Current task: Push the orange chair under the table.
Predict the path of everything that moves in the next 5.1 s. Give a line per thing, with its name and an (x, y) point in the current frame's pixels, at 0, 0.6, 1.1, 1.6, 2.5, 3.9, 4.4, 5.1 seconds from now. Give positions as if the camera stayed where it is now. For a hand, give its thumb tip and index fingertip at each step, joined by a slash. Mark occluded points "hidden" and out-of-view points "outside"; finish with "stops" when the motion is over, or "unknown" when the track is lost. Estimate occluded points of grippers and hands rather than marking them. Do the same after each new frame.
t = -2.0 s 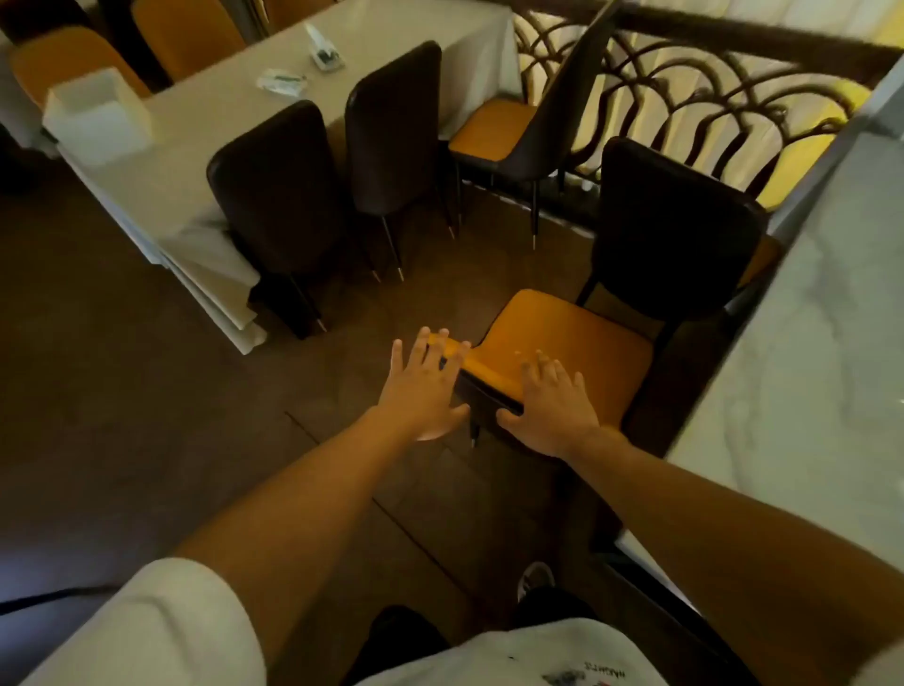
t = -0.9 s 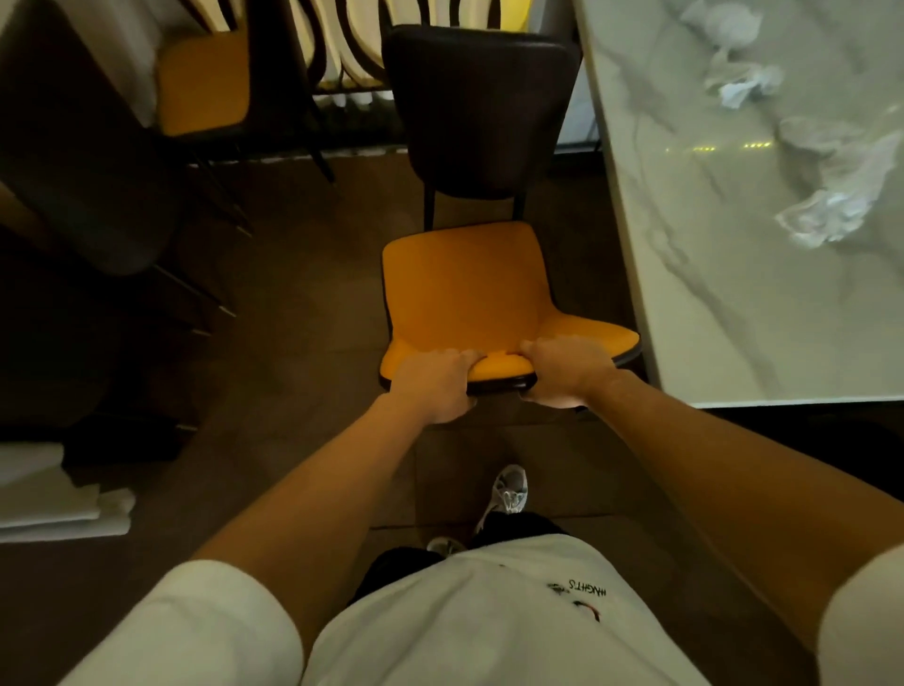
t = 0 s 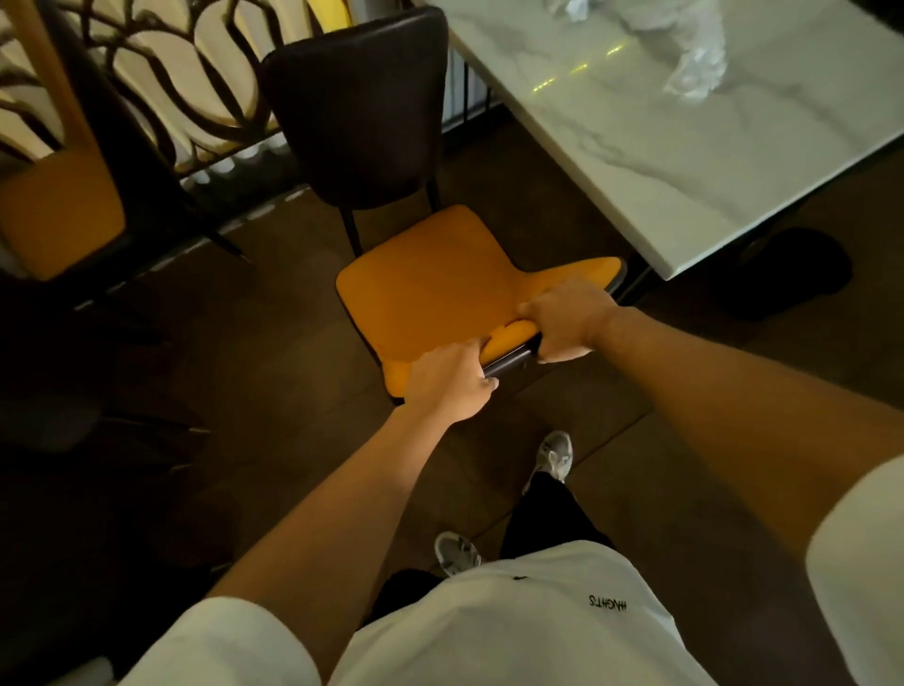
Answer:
orange chair with dark back: (449, 308) (439, 309) (406, 330) (358, 353) (362, 345) (325, 269) (342, 230) (293, 203)
left hand: (502, 371)/(484, 355) (482, 386)/(474, 358) (428, 420)/(418, 399) (358, 451)/(367, 420) (326, 439)/(352, 400) (268, 316)/(310, 291) (272, 272)/(314, 254) (225, 230)/(269, 223)
right hand: (531, 356)/(526, 338) (514, 376)/(498, 349) (471, 413)/(461, 380) (400, 448)/(401, 417) (374, 441)/(374, 422) (299, 366)/(325, 308) (304, 315)/(348, 295) (237, 274)/(283, 268)

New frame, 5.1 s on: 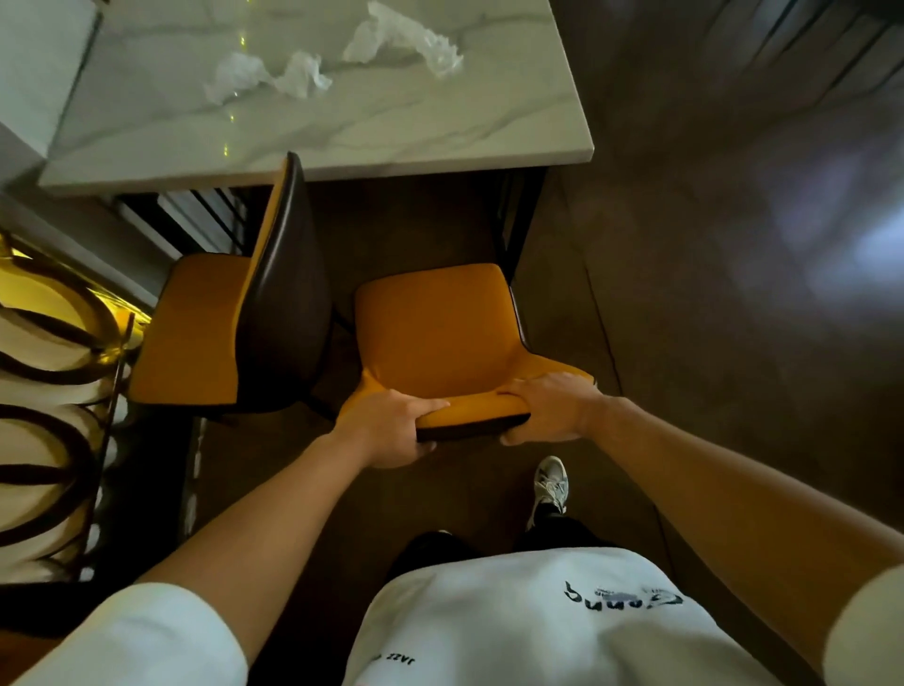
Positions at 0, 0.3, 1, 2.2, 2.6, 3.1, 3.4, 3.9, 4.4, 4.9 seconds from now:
orange chair with dark back: (445, 356) (452, 359) (454, 365) (456, 316) (457, 296) (459, 274) (461, 263) (460, 252) (467, 250) (465, 234)
left hand: (440, 435)/(453, 389) (435, 446)/(452, 394) (459, 431)/(456, 387) (468, 330)/(464, 305) (469, 299)/(464, 283) (471, 265)/(465, 253) (472, 247)/(467, 234) (468, 214)/(465, 201) (463, 180)/(460, 170) (457, 152)/(452, 148)
right hand: (501, 439)/(495, 402) (494, 452)/(494, 415) (488, 438)/(487, 401) (490, 334)/(487, 310) (489, 302)/(487, 280) (490, 264)/(494, 249) (490, 243)/(494, 232) (487, 197)/(493, 198) (480, 177)/(490, 170) (477, 148)/(486, 146)

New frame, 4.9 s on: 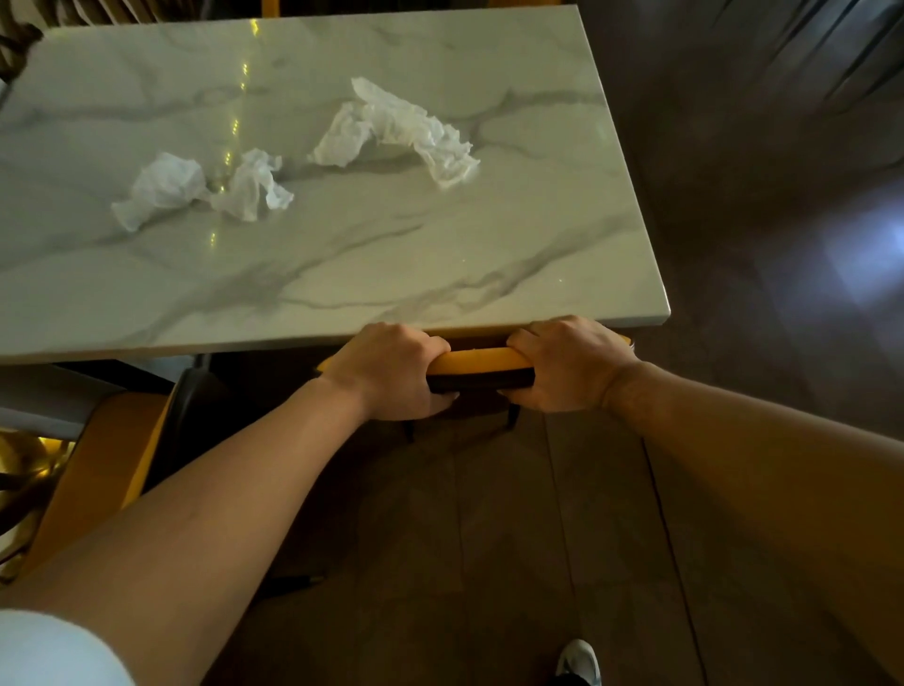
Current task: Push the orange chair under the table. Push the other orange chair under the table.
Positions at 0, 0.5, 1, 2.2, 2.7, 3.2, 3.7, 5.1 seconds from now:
orange chair with dark back: (127, 460) (127, 460) (127, 460) (127, 460) (163, 501) (182, 503) (183, 507) (283, 497)
left hand: (462, 386)/(455, 361) (458, 372)/(452, 347) (457, 370)/(448, 346) (204, 515)/(130, 475) (136, 634)/(45, 614) (140, 615)/(86, 572) (151, 625)/(95, 576) outside
right hand: (496, 384)/(510, 354) (494, 372)/(506, 337) (495, 372)/(506, 332) (347, 430)/(308, 364) (184, 533)/(59, 525) (185, 518)/(151, 518) (187, 523)/(158, 521) outside

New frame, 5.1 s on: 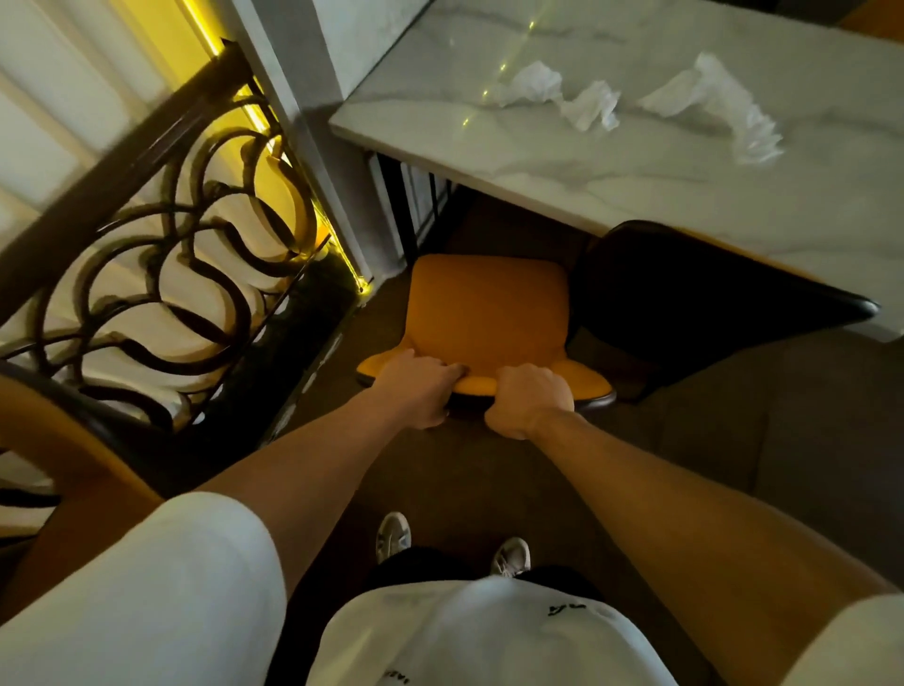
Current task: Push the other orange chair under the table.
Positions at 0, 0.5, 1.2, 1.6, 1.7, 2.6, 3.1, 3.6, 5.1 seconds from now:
orange chair with dark back: (487, 332) (425, 330) (409, 326) (411, 320) (408, 308) (423, 238) (428, 220) (430, 206) (438, 191)
left hand: (448, 408)/(467, 362) (369, 393)/(405, 364) (370, 382)/(390, 363) (361, 374)/(380, 354) (352, 362)/(379, 340) (375, 258)/(392, 249) (390, 223)/(401, 214) (397, 193)/(410, 184) (408, 160)/(427, 149)
right hand: (491, 406)/(496, 396) (413, 408)/(418, 396) (405, 408)/(420, 369) (386, 390)/(413, 342) (378, 378)/(403, 345) (399, 264)/(418, 254) (409, 227)/(428, 220) (415, 198)/(434, 192) (429, 160)/(449, 158)

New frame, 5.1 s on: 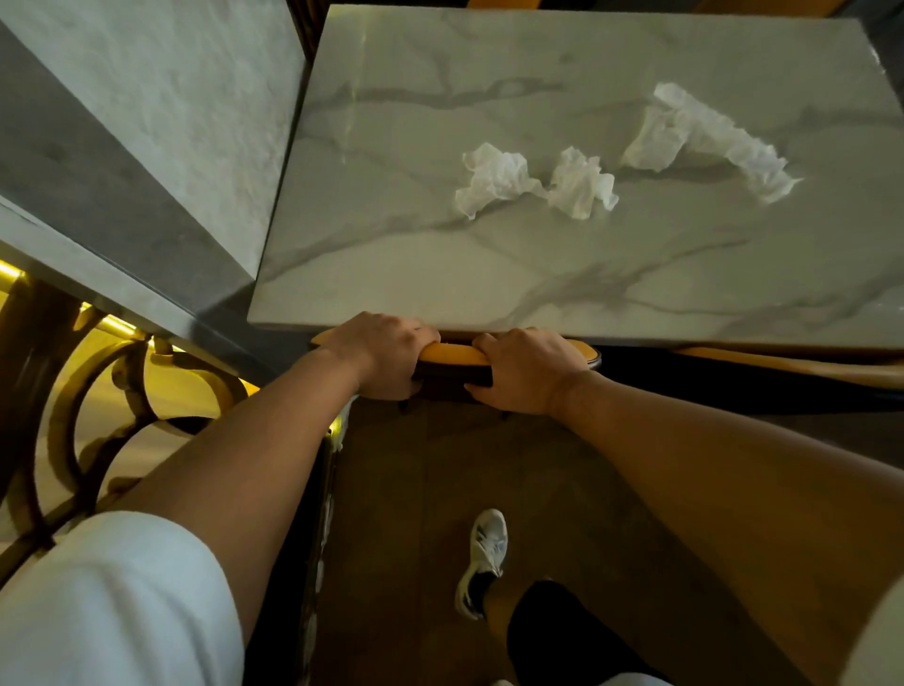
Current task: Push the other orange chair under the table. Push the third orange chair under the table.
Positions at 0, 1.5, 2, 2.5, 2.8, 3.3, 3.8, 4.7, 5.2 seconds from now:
orange chair with dark back: (452, 368) (507, 372) stops
left hand: (425, 378)/(439, 345) (638, 290)/(615, 243) (798, 341)/(781, 294) outside outside outside outside outside outside
right hand: (464, 376)/(479, 351) (712, 312)/(744, 282) (856, 374)/(893, 362) outside outside outside outside outside outside

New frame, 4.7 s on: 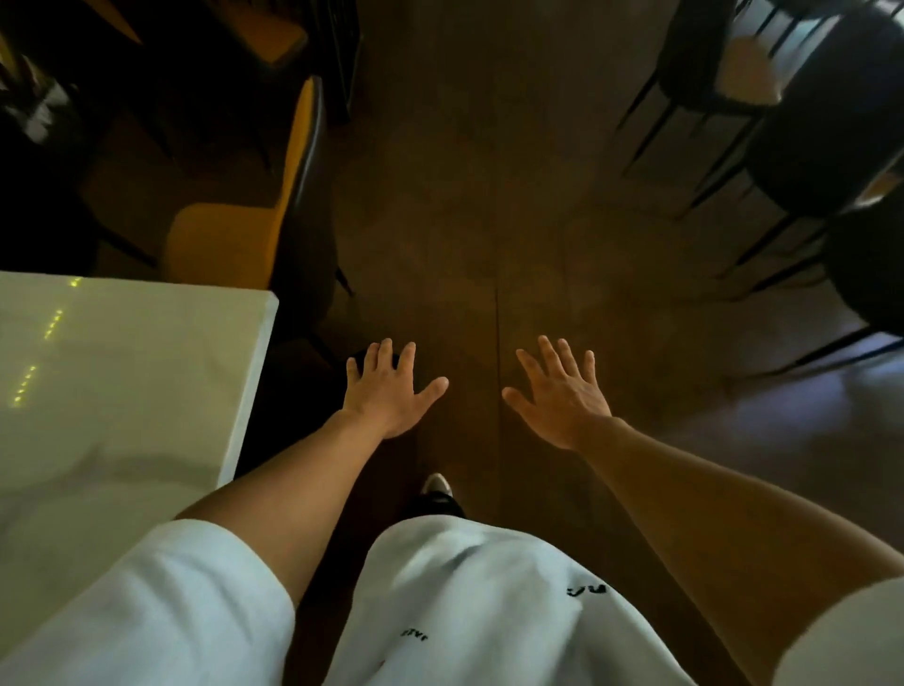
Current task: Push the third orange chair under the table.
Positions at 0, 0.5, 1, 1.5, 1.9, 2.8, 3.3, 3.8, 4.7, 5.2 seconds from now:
orange chair with dark back: (268, 226) (268, 226) (268, 226) (268, 226) (256, 189) (266, 166) (212, 161) (208, 147) (190, 118) (166, 144)
left hand: (442, 371)/(405, 336) (419, 223)/(374, 212) (371, 137)/(312, 125) (337, 131)/(274, 131) (317, 180)/(300, 184) (327, 138)/(299, 135) (273, 118)/(245, 121) (271, 95)/(245, 101) (234, 34)/(211, 60) (203, 59)/(176, 79)
right hand: (504, 377)/(521, 336) (461, 220)/(461, 191) (411, 122)/(390, 98) (335, 109)/(286, 72) (330, 132)/(277, 122) (317, 97)/(304, 100) (258, 83)/(242, 91) (248, 62)/(235, 71) (187, 21)/(181, 40) (155, 45)/(148, 65)

